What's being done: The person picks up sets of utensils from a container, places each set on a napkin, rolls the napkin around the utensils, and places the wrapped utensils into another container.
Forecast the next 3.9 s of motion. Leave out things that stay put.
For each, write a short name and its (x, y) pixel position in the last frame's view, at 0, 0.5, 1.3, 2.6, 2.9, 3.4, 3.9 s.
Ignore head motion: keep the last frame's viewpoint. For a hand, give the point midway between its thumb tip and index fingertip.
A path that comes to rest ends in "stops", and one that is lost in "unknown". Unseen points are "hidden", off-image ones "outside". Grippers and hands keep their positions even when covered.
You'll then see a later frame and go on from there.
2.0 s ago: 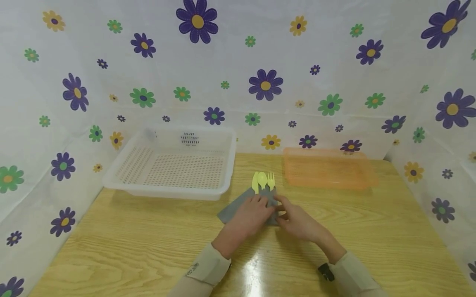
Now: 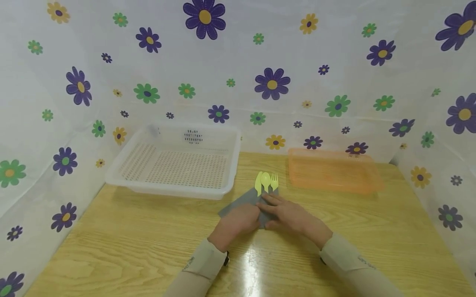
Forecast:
left hand: (249, 215) (249, 218) (248, 220) (244, 223) stops

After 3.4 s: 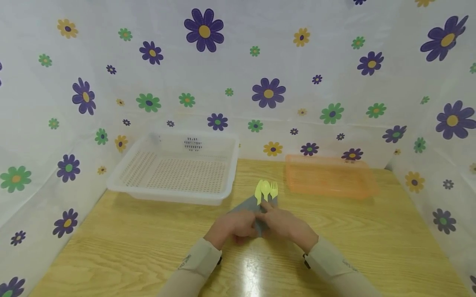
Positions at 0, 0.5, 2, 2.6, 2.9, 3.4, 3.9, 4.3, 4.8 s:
left hand: (246, 229) (244, 230) (225, 218) (223, 216) (222, 214) (224, 214) (223, 216) (233, 209) (242, 204)

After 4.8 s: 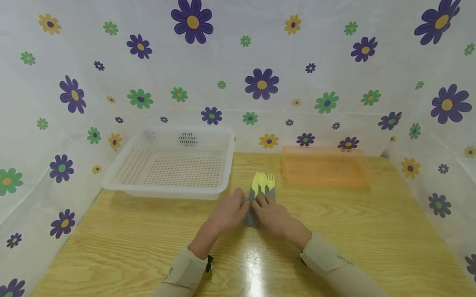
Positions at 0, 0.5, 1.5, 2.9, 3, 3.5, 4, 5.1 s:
left hand: (238, 198) (236, 197) (237, 200) (244, 213) (242, 215) (240, 216) (249, 211) (252, 214)
right hand: (247, 208) (243, 210) (246, 211) (249, 219) (249, 218) (246, 215) (248, 207) (255, 207)

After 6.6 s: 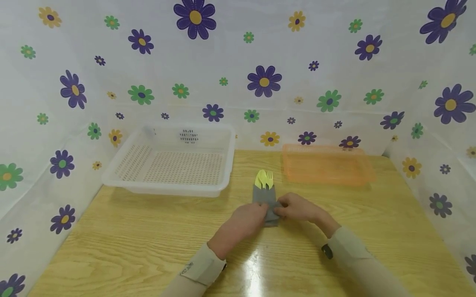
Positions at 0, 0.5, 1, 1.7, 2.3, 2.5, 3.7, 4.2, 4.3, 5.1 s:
left hand: (254, 211) (253, 209) (257, 208) (259, 209) (257, 208) (258, 209) (258, 209) (259, 207) (258, 207) (251, 201)

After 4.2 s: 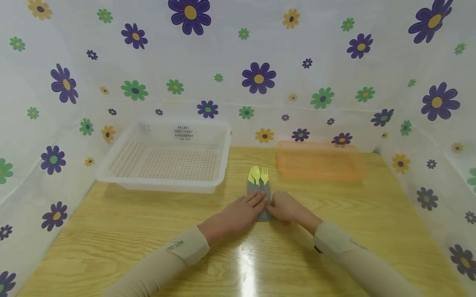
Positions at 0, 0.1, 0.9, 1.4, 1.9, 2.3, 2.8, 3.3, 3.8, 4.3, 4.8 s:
gray cloth napkin: (260, 201) (260, 202) (260, 201) (259, 200) (260, 200) (260, 200) (259, 200) (259, 200) (258, 199) (259, 195) (260, 191)
yellow plastic utensil set: (258, 179) (258, 180) (259, 179) (258, 179) (259, 178) (260, 178) (259, 174) (260, 173) (260, 171) (262, 168) (260, 164)
left hand: (253, 203) (253, 203) (246, 197) (246, 199) (247, 198) (248, 198) (249, 199) (247, 197) (247, 195) (249, 191) (249, 187)
right hand: (262, 206) (262, 205) (262, 209) (261, 208) (262, 206) (263, 205) (262, 206) (258, 208) (256, 204) (257, 201) (256, 195)

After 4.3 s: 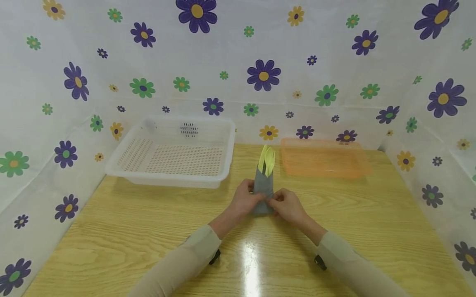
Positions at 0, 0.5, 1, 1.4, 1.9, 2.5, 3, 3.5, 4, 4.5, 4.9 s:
gray cloth napkin: (263, 191) (264, 187) (265, 183) (265, 179) (267, 176) (267, 176) (268, 175) (268, 175) (266, 176) stops
yellow plastic utensil set: (266, 165) (264, 160) (267, 153) (266, 149) (268, 145) stops
left hand: (253, 187) (253, 183) (254, 178) stops
right hand: (261, 197) (261, 191) (263, 186) (263, 182) (264, 178) stops

